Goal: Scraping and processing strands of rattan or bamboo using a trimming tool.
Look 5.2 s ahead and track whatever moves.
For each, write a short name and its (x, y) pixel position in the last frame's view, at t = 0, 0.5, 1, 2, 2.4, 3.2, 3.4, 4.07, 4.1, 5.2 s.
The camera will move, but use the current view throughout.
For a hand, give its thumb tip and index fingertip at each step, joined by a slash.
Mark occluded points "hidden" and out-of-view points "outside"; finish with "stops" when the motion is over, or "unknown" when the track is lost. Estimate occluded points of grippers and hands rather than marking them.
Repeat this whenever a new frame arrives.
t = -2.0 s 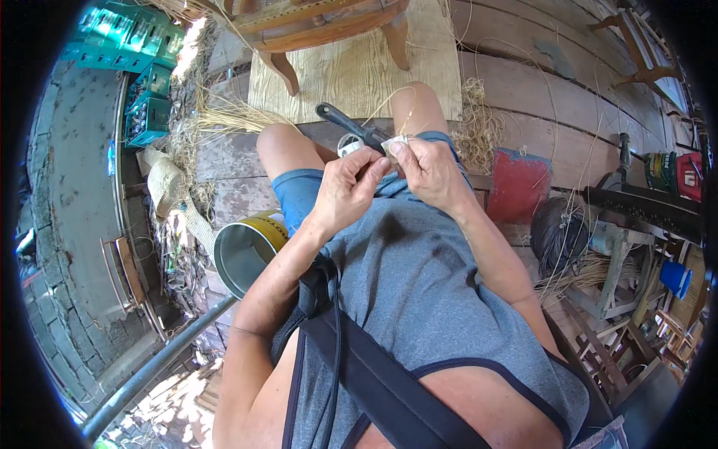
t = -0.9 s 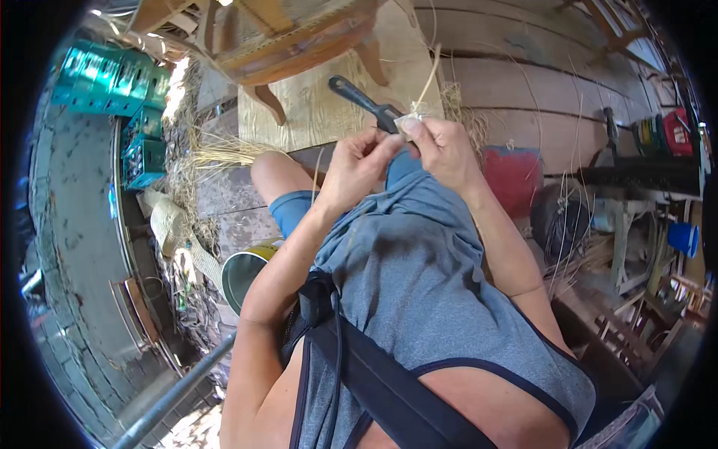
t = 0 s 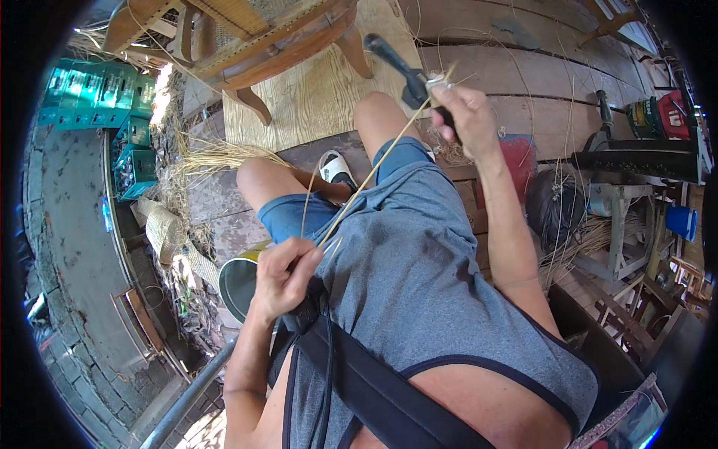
black-handled trimming tool: (416, 88) (399, 112) (397, 128) (496, 61) (414, 110) (454, 97) (459, 65) (410, 109) (409, 109) (469, 59)
long thin rattan strand: (376, 168) (399, 141) (434, 112) (422, 130) (423, 131) (411, 163) (392, 159) (422, 132) (423, 132) (387, 152)
left hand: (317, 253)/(313, 255) (375, 157)/(363, 138) (403, 151)/(396, 164) (291, 240)/(286, 233) (418, 138)/(412, 144) (350, 228)/(344, 232) (296, 262)/(292, 263) (417, 132)/(408, 140) (416, 132)/(407, 142) (282, 250)/(277, 252)
right hand: (430, 98)/(426, 118) (427, 110)/(422, 127) (418, 134)/(418, 149) (517, 69)/(507, 86) (442, 117)/(433, 137) (480, 97)/(469, 120) (494, 75)/(481, 91) (432, 117)/(427, 128) (431, 118)/(427, 128) (484, 67)/(473, 84)

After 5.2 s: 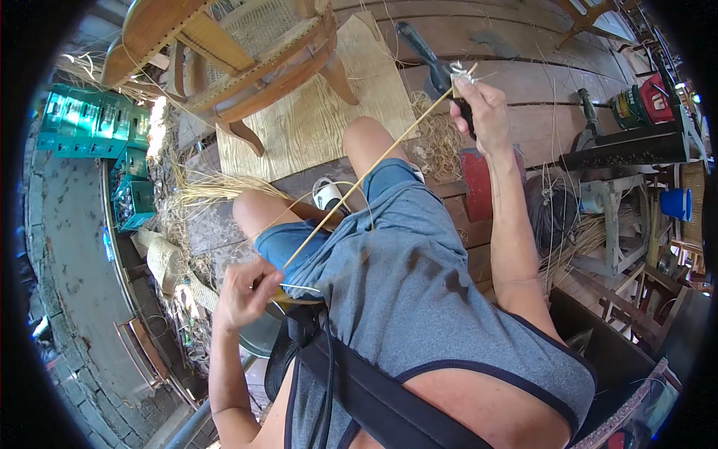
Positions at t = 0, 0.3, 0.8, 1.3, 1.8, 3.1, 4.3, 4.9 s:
black-handled trimming tool: (440, 77) (390, 122) (385, 142) (416, 110) (432, 75) (389, 70) outside (535, 47)
long thin rattan strand: (368, 174) (396, 143) (421, 127) (390, 174) (393, 151) (357, 169) (314, 268) outside
left hand: (278, 271)/(273, 273) (379, 158)/(373, 150) (395, 167)/(386, 176) (342, 233)/(337, 245) (321, 243)/(308, 224) (299, 288)/(297, 293) (252, 232)/(256, 230) (82, 56)/(91, 41)
right hand: (455, 83)/(446, 101) (413, 124)/(410, 135) (405, 147)/(405, 158) (429, 111)/(425, 130) (451, 78)/(445, 92) (415, 58)/(411, 77) outside/(446, 4) (541, 48)/(534, 57)

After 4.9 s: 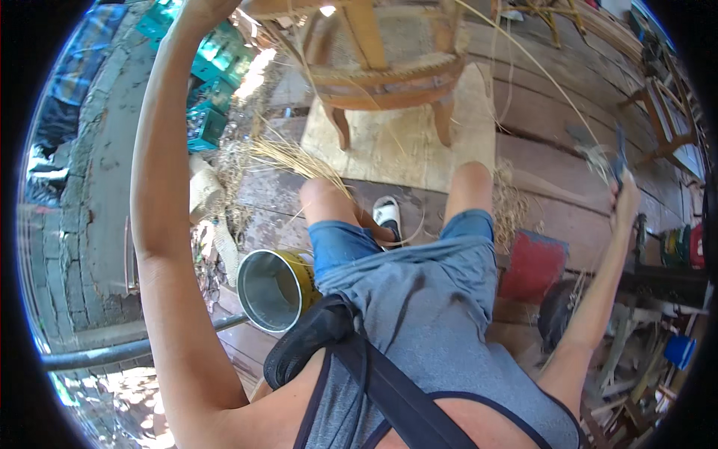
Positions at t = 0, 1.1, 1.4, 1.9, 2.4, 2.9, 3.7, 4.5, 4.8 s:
black-handled trimming tool: (616, 164) (489, 315) (481, 304) (509, 313) (516, 308) (512, 223) (495, 187) (321, 195) (317, 206)
long thin rattan strand: (538, 67) (585, 155) (623, 294) (608, 317) (615, 266) (615, 266) hidden hidden hidden
bundle of rattan strands: (298, 161) (298, 161) (298, 161) (298, 161) (298, 161) (298, 161) (298, 161) (317, 182) (300, 181)
left hand: outside (545, 113)/(533, 115) (677, 294)/(672, 287) (608, 316)/(608, 314) (582, 326)/(595, 321) (491, 173)/(482, 171) (356, 228)/(355, 233) (320, 216)/(320, 207) (315, 218)/(317, 210)
right hand: (620, 166)/(611, 173) (494, 321)/(485, 323) (487, 314)/(477, 316) (513, 322)/(502, 320) (523, 315)/(510, 316) (531, 225)/(518, 213) (507, 188)/(490, 188) (324, 187)/(323, 195) (320, 197)/(319, 206)

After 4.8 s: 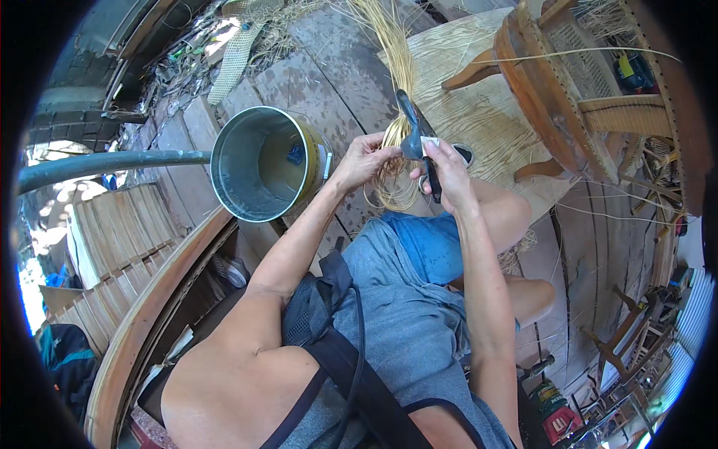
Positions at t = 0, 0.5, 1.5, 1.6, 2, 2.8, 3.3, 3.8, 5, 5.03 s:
black-handled trimming tool: (415, 143) (618, 374) (598, 411) (597, 414) (540, 326) (567, 381) (568, 376) (568, 391) (574, 420) (573, 424)
long thin rattan strand: hidden (512, 237) (543, 214) (556, 213) (524, 308) (544, 346) (544, 340) (544, 353) (570, 377) (572, 378)
bundle of rattan strands: (401, 81) (396, 104) (419, 76) stops
left hand: (399, 149)/(405, 140) (403, 157)/(397, 153) (463, 214)/(474, 208) (477, 229)/(485, 225) (518, 300)/(515, 301) (528, 321)/(523, 317) (526, 317)/(523, 311) (517, 321)/(513, 316) (570, 345)/(567, 340) (572, 345)/(569, 340)
right hand: (430, 141)/(417, 143) (587, 341)/(587, 332) outside/(603, 445) (590, 414)/(598, 408) (546, 340)/(542, 320) (563, 386)/(567, 371) (566, 382)/(570, 370) (566, 396)/(574, 385) (567, 427)/(575, 412) (566, 430)/(575, 416)

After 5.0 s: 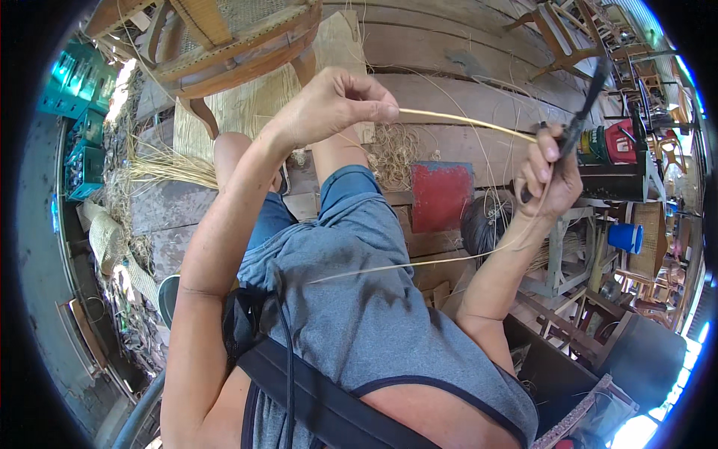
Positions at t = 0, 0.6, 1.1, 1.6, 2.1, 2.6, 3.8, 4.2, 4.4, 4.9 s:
black-handled trimming tool: (570, 135) (596, 142) (511, 154) (509, 135) (636, 88) (565, 110) (558, 89) (568, 88) (518, 127) (416, 197)
long thin rattan strand: (466, 120) (497, 128) (447, 68) (514, 162) (455, 19) (314, 11) (387, 100) (387, 97) (317, 107) (408, 144)
left hand: (393, 116)/(394, 116) (429, 114)/(427, 127) (395, 41)/(394, 49) (515, 79)/(529, 78) (299, 31)/(306, 32) (210, 98)/(221, 98) (232, 165)/(230, 170) (210, 185)/(211, 184) (284, 148)/(292, 144) (377, 168)/(387, 156)
right hand: (578, 149)/(554, 127) (604, 157)/(587, 131) (529, 162)/(512, 155) (538, 132)/(511, 121) (646, 99)/(635, 74) (581, 118)/(571, 111) (565, 89)/(560, 79) (574, 86)/(566, 76) (526, 128)/(520, 133) (428, 197)/(431, 197)

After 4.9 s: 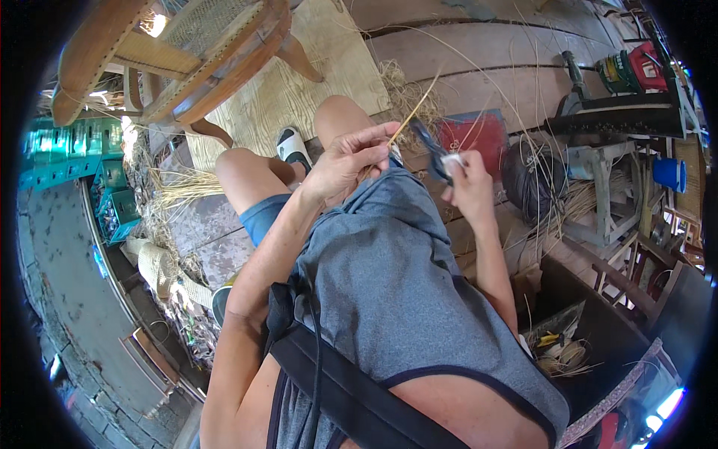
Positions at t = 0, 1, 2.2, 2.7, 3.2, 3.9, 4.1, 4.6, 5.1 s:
black-handled trimming tool: (440, 164) (386, 153) (367, 119) (392, 104) (344, 132) (394, 75) (371, 100) (346, 108) (349, 110)
long thin rattan strand: (413, 112) (391, 167) (356, 158) (357, 162) (386, 110) (339, 169) (350, 149) (337, 153) (344, 145)
left hand: (383, 147)/(394, 130) (380, 183)/(382, 190) (314, 194)/(306, 189) (308, 216)/(306, 219) (322, 177)/(316, 167) (277, 262)/(276, 262) (309, 188)/(298, 181) (314, 194)/(312, 201) (324, 181)/(310, 163)
right hand: (453, 162)/(456, 161) (400, 155)/(400, 169) (392, 119)/(385, 128) (410, 104)/(399, 117) (367, 131)/(360, 138) (417, 74)/(404, 86) (391, 100)/(383, 108) (365, 104)/(361, 112) (369, 108)/(364, 111)

